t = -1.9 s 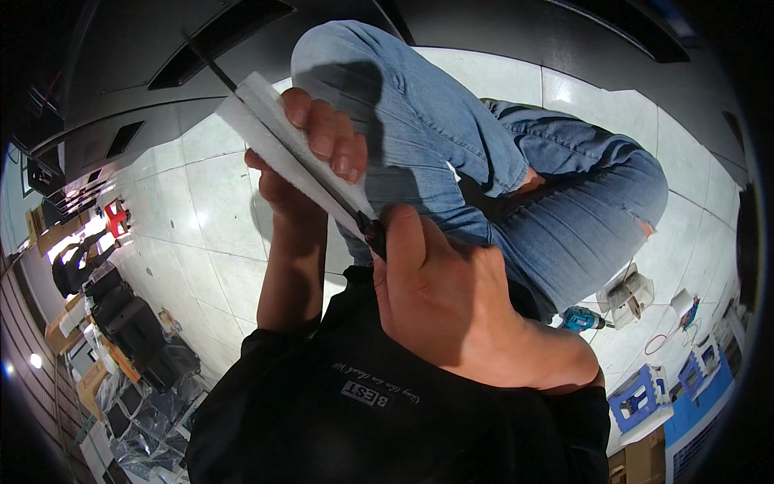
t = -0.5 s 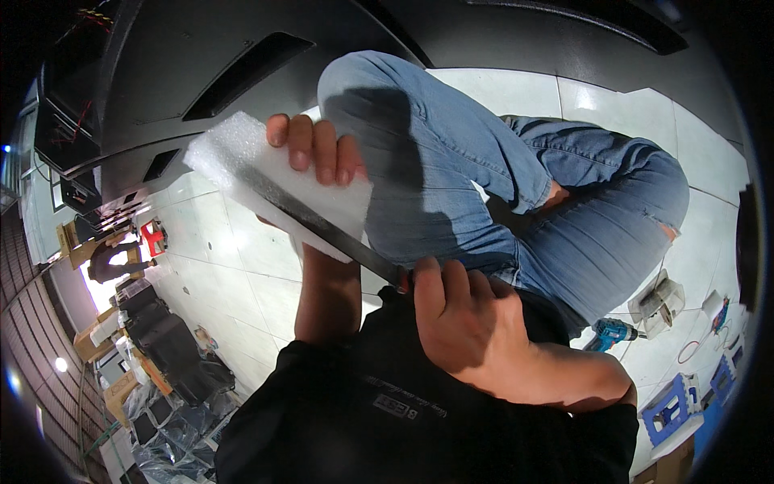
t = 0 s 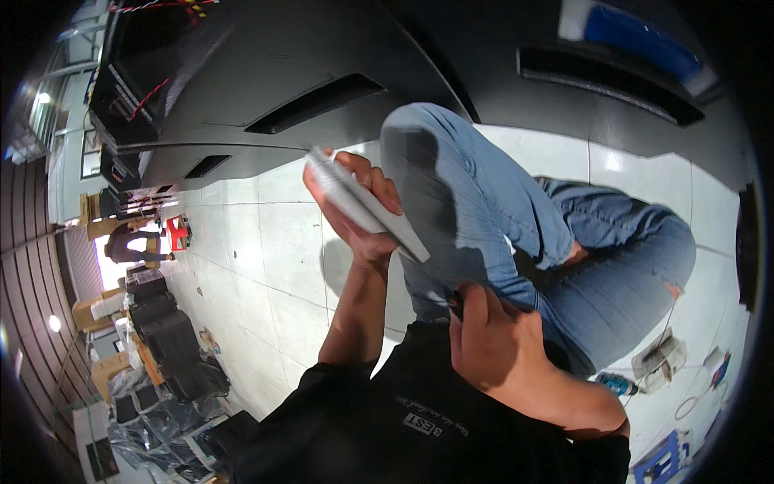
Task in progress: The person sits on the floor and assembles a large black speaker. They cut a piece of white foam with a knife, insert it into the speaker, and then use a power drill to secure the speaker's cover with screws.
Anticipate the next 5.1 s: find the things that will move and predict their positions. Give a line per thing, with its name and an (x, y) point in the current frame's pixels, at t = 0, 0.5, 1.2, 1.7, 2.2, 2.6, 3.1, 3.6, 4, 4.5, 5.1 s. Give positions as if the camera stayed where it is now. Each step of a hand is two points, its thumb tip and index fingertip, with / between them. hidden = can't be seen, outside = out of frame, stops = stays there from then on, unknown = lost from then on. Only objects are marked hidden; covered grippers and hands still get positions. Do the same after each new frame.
white foam piece: (365, 206) (374, 203) (381, 215) (385, 217) (383, 216) (372, 184) (372, 177) (378, 192) (367, 189) (360, 187) (357, 189)
long knife with black handle: (420, 261) (425, 248) (414, 248) (421, 250) (393, 238) (386, 202) (400, 210) (390, 203) (382, 213) stops
left hand: (369, 245)/(331, 150) (409, 225)/(336, 175) (416, 240)/(356, 180) (420, 246)/(360, 187) (424, 237)/(371, 183) (427, 213)/(385, 168) (426, 213)/(387, 171) (362, 233)/(365, 154) (326, 203)/(363, 151) (310, 199)/(360, 150) (301, 209)/(358, 148)
right hand: (459, 314)/(466, 296) (467, 306)/(476, 291) (464, 306)/(469, 287) (471, 313)/(476, 292) (456, 301)/(459, 291) (438, 266)/(447, 255) (445, 274)/(457, 264) (439, 252)/(446, 245) (431, 255)/(438, 245) (436, 258)/(444, 250) (425, 267)/(442, 259)

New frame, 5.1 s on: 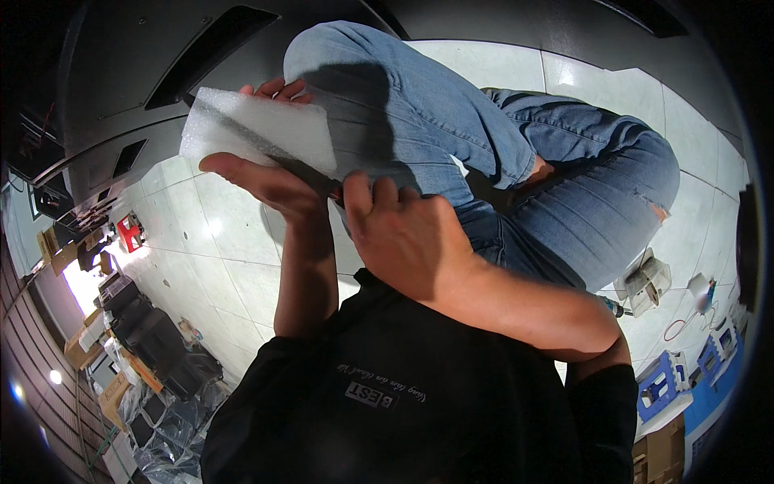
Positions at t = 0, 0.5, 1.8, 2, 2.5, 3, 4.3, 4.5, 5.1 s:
white foam piece: (258, 133) (251, 128) (276, 105) (270, 105) (266, 107) (270, 106) (278, 131) (280, 137) (277, 144)
long knife with black handle: (288, 160) (294, 163) (324, 150) (320, 158) (322, 151) (330, 148) (304, 152) (316, 174) (284, 151)
left hand: (196, 175)/(253, 86) (179, 180)/(256, 82) (190, 148)/(293, 54) (182, 155)/(286, 54) (176, 149)/(280, 54) (208, 172)/(255, 57) (301, 175)/(244, 119) (298, 182)/(241, 126) (291, 183)/(248, 135)
right hand: (355, 206)/(374, 193) (378, 206)/(385, 188) (402, 201)/(407, 183) (388, 202)/(401, 189) (390, 188)/(405, 170) (402, 210)/(408, 189) (376, 213)/(381, 191) (391, 234)/(393, 215) (351, 207)/(359, 192)

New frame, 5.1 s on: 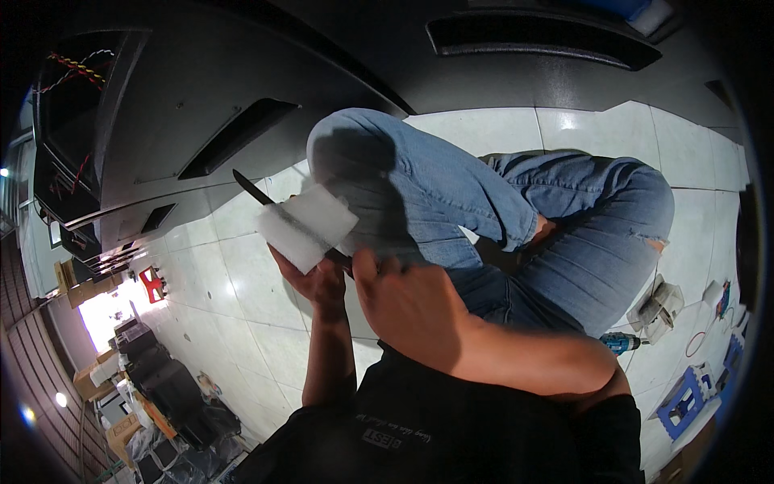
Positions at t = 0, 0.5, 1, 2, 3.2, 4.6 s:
white foam piece: (306, 227) (307, 228) (309, 226) (305, 228) (16, 234) (354, 241)
long knife with black handle: (314, 237) (312, 236) (322, 233) (325, 218) (455, 195) (419, 160)
right hand: (374, 285)/(380, 272) (365, 279)/(374, 272) (375, 275)/(382, 267) (379, 257)/(385, 247) (489, 232)/(502, 223) (420, 289)/(422, 270)

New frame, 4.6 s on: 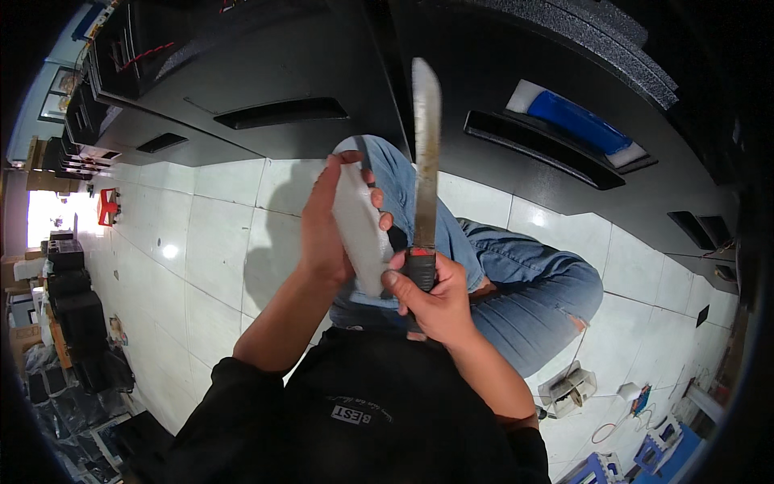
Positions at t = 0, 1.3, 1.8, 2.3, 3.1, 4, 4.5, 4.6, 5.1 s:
white foam piece: (362, 227) (356, 216) (361, 212) (374, 213) (369, 211) (376, 221) (375, 230) (384, 237) (423, 241)
long knife with black handle: (426, 194) (354, 258) (361, 254) (384, 250) (396, 237) (432, 221) (497, 228) (498, 220) (505, 217)
left hand: (319, 159)/(354, 155) (280, 189)/(340, 135) (277, 179)/(349, 125) (301, 161)/(382, 126) (298, 165)/(372, 131) (295, 171)/(376, 142) (332, 249)/(397, 156) (371, 285)/(405, 166) (406, 251)/(412, 169)
right hand: (392, 281)/(396, 270) (396, 316)/(416, 300) (399, 312)/(422, 301) (410, 308)/(434, 300) (413, 296)/(439, 287) (442, 288)/(454, 279) (434, 299)/(446, 280) (422, 301)/(439, 276) (417, 293)/(435, 276)

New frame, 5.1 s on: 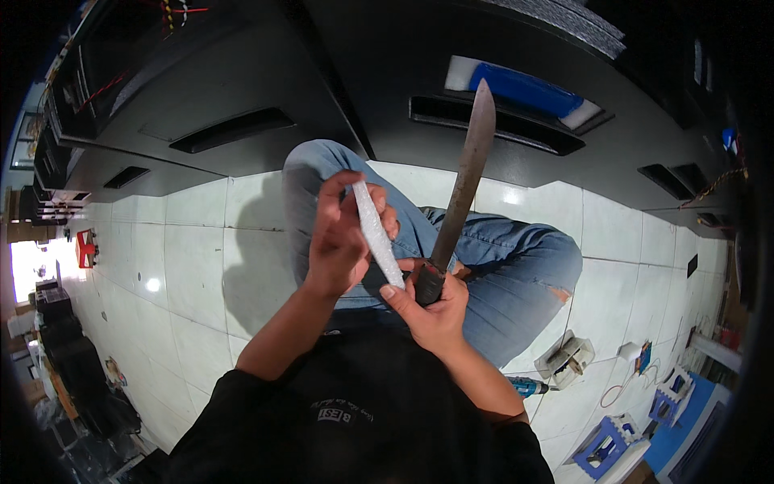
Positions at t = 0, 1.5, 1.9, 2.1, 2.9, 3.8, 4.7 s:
white foam piece: (377, 235) (408, 302) (420, 272) (419, 264) (388, 260) (380, 259) (381, 260)
long knife with black handle: (462, 197) (501, 225) (494, 192) (464, 220) (398, 277) (367, 275) (335, 277)
left hand: (359, 247)/(358, 165) (397, 286)/(431, 247) (431, 288)/(428, 212) (427, 271)/(419, 204) (377, 274)/(387, 219) (357, 258)/(381, 227) (323, 279)/(360, 245)
right hand: (385, 288)/(400, 269) (426, 279)/(451, 278) (450, 252)/(454, 245) (455, 269)/(439, 273) (404, 333)/(415, 313) (393, 336)/(411, 319) (380, 337)/(407, 316)

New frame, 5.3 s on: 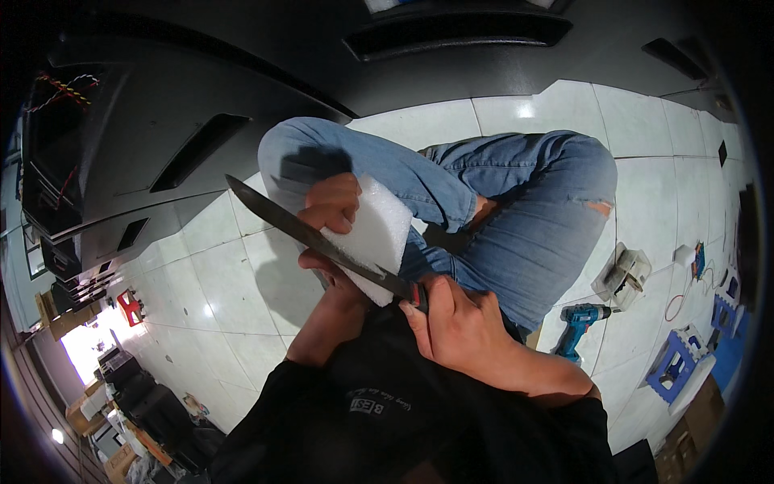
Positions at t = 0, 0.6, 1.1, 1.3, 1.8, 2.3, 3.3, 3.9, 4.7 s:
white foam piece: (368, 237) (378, 245) (388, 231) (391, 232) (389, 230) (418, 249) (414, 229) (407, 217) (347, 169)
long knife with black handle: (339, 254) (353, 228) (386, 214) (394, 206) (483, 161) (536, 130) (440, 189) (440, 199) (460, 205)
left hand: (299, 278)/(347, 224) (293, 226)/(367, 211) (355, 264)/(406, 141) (373, 247)/(411, 148) (365, 252)/(409, 141) (395, 261)/(458, 193) (328, 177)/(435, 164) (312, 182)/(425, 142) (255, 175)/(313, 116)
right hand: (405, 311)/(427, 284) (403, 287)/(429, 263) (433, 260)/(459, 243) (443, 251)/(467, 240) (506, 224)/(522, 213) (489, 188)/(494, 186) (466, 249)/(480, 269) (466, 253)/(474, 279) (477, 248)/(472, 272)

